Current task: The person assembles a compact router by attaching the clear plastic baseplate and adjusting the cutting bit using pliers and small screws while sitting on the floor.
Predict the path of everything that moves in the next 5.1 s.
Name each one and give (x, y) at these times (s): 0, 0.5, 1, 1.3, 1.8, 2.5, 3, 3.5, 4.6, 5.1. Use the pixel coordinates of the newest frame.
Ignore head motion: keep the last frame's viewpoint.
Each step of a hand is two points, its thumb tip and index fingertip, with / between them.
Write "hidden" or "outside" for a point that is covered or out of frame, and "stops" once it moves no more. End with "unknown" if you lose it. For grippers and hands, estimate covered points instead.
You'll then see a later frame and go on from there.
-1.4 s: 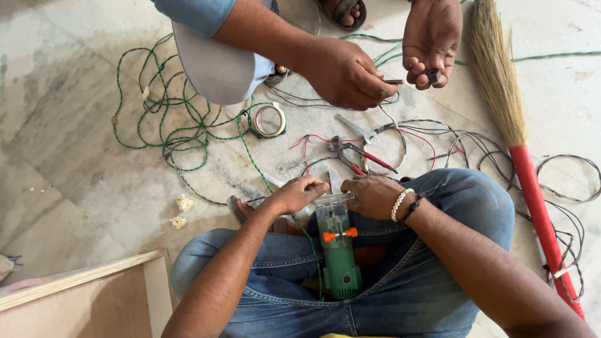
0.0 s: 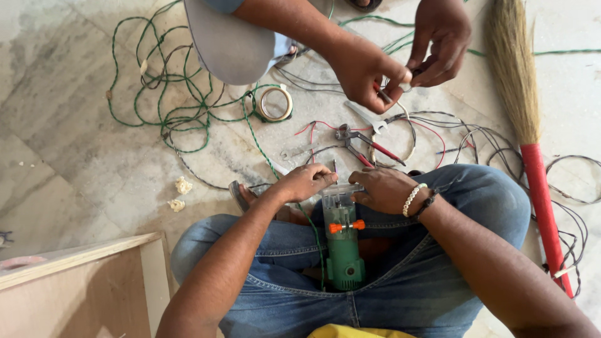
green router motor body: (344, 252) (347, 251) (347, 246) (347, 245) (345, 234) (346, 231) (348, 232) (347, 233) (346, 223) (327, 214)
clear plastic router base with orange knobs: (341, 207) (344, 213) (344, 200) (343, 200) (341, 195) (341, 192) (343, 192) (343, 193) (332, 186) (305, 183)
left hand: (337, 178)/(329, 177) (332, 202)/(326, 197) (346, 202)/(341, 188) (345, 207)/(327, 169) (342, 225)/(327, 221) (336, 216)/(326, 221) (341, 218)/(327, 222) (344, 212)/(330, 222) (352, 220)/(334, 191) (331, 216)/(324, 190)
right hand: (353, 199)/(353, 182) (356, 195)/(361, 188) (356, 190)/(360, 175) (357, 194)/(354, 176) (354, 188)/(354, 173) (354, 188)/(350, 170) (355, 188)/(353, 171) (355, 188)/(354, 171) (344, 185)/(341, 161) (325, 242)/(327, 193)

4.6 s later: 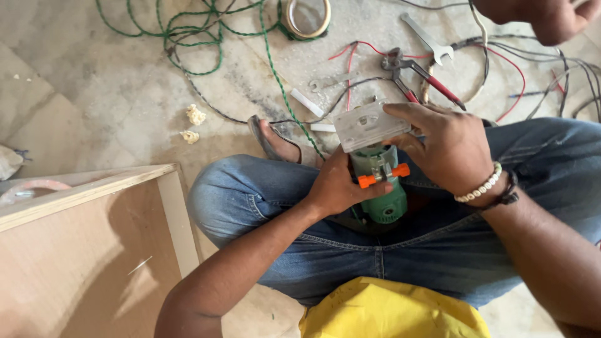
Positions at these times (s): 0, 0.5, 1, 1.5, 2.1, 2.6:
green router motor body: (382, 191) (360, 177) (349, 180) (363, 186) (354, 177) (409, 128)
clear plastic router base with orange knobs: (372, 141) (336, 134) (332, 125) (331, 133) (208, 134) (252, 120)
left hand: (390, 188)/(372, 143) (366, 186)/(361, 147) (352, 184)/(333, 123) (301, 222)/(331, 121) (165, 151)/(217, 98) (212, 125)/(258, 95)
right hand: (388, 145)/(391, 110) (352, 209)/(362, 146) (343, 207)/(358, 169) (351, 216)/(359, 164) (355, 213)/(361, 171) (390, 159)/(400, 127)

